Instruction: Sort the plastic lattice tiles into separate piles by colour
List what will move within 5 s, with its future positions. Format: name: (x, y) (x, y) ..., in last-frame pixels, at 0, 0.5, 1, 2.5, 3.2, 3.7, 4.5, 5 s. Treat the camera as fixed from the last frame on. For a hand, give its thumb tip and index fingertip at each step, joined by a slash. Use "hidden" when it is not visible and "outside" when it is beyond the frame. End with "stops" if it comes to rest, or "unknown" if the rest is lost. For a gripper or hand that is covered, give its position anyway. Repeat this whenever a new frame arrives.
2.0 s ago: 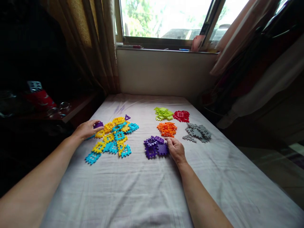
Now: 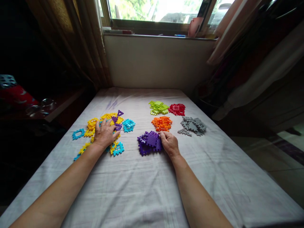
small purple tile: (118, 127) (118, 126) (141, 137) hidden hidden hidden hidden hidden
small purple tile: (114, 118) (114, 118) (114, 118) (116, 120) (117, 121) (131, 120) hidden hidden
left hand: (119, 131)/(117, 129) (120, 129)/(117, 129) (144, 142)/(142, 138) (117, 123)/(117, 121) (119, 126)/(117, 121) (134, 126)/(133, 118) (125, 115)/(125, 111) (125, 113)/(125, 110)

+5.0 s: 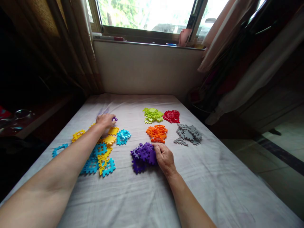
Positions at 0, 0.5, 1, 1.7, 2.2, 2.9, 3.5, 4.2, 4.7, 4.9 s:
pile of purple tiles: (143, 156) (143, 156) (138, 154) (127, 126) (126, 115) stops
pile of yellow and blue tiles: (95, 148) (95, 148) (95, 148) (95, 148) (95, 148) (95, 148) (84, 158) (101, 154) (99, 160) (98, 162)
left hand: (117, 122)/(117, 119) (145, 149)/(146, 143) (121, 142)/(122, 137) (114, 145)/(115, 140) (114, 146)/(115, 141) (114, 145)/(115, 141) (73, 139)/(74, 134) (100, 126)/(100, 123) (97, 151)/(98, 137) (88, 180)/(89, 153)
right hand: (156, 144)/(151, 146) (148, 151)/(152, 139) (131, 169)/(134, 146) (118, 133)/(123, 121) (120, 118)/(125, 109) (127, 120)/(130, 113) (96, 190)/(100, 156) (123, 152)/(128, 139) (122, 152)/(126, 140) (118, 172)/(121, 151)

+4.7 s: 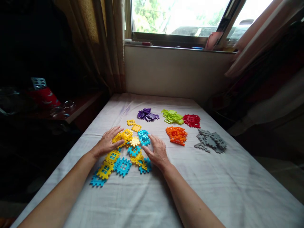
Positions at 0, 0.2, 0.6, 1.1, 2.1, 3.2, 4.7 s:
pile of yellow and blue tiles: (124, 150) (123, 152) (124, 151) (121, 151) (123, 143) (124, 145) (129, 146)
left hand: (123, 142)/(123, 131) (115, 166)/(115, 143) (119, 168)/(121, 156) (116, 151)/(117, 144) (103, 147)/(104, 140) (110, 139)/(109, 134) (106, 143)/(106, 138)
right hand: (143, 147)/(147, 136) (140, 164)/(143, 146) (138, 169)/(137, 162) (131, 144)/(135, 135) (135, 130)/(136, 126) (142, 140)/(142, 134) (146, 160)/(147, 158)

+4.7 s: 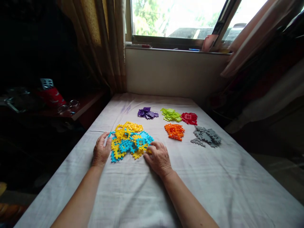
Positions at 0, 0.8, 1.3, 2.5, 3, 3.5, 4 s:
solid yellow square tile: hidden hidden hidden (135, 143) (136, 141) (128, 138) (125, 134)
left hand: (109, 138)/(109, 134) (113, 140)/(113, 135) (113, 140)/(113, 135) (117, 141)/(118, 137) (132, 150)/(135, 142) (125, 144)/(127, 140) (120, 141)/(121, 136)
right hand: (146, 153)/(147, 152) (152, 150)/(150, 148) (142, 148)/(147, 138) (140, 150)/(141, 142) (141, 149)/(142, 138) (140, 150)/(139, 139) (140, 149)/(139, 142)

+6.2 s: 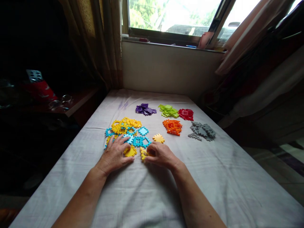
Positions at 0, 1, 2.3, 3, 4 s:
yellow triangular tile: (144, 153) (161, 145) hidden hidden hidden
solid yellow square tile: (131, 151) (136, 146) (164, 147) (164, 146) hidden
yellow square lattice tile: hidden hidden (115, 152) (114, 150) (139, 144)
left hand: (131, 158)/(130, 151) (132, 142)/(132, 146) (114, 148)/(114, 146) (115, 154)/(116, 146) (133, 145)/(135, 143)
right hand: (146, 157)/(148, 156) (159, 147)/(157, 144) (168, 140)/(166, 139) (168, 140)/(166, 140) (150, 141)/(148, 142)

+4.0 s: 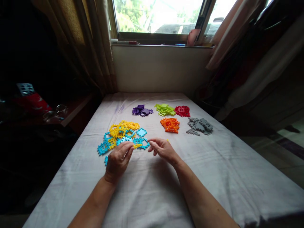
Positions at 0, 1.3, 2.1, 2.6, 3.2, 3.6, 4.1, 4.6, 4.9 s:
yellow square lattice tile: (137, 146) (159, 144) (166, 143) (166, 143) hidden hidden hidden hidden hidden
yellow square lattice tile: hidden (112, 141) (108, 141) (138, 153) (166, 143) (168, 145) stops
small yellow lattice tile: hidden hidden hidden hidden hidden hidden hidden (123, 130) (134, 135)
left hand: (132, 148)/(134, 145) (111, 141)/(112, 138) (105, 139)/(106, 139) (135, 149)/(135, 149) (131, 152)/(133, 143) (126, 148)/(127, 149) (121, 146)/(121, 145) (111, 141)/(112, 143) (112, 142)/(113, 142)
right hand: (149, 142)/(146, 143) (156, 147)/(153, 142) (160, 138)/(157, 136) (142, 148)/(140, 148) (169, 139)/(167, 141) (170, 135)/(168, 137) (145, 139)/(143, 138) (123, 132)/(123, 131) (138, 132)/(137, 132)

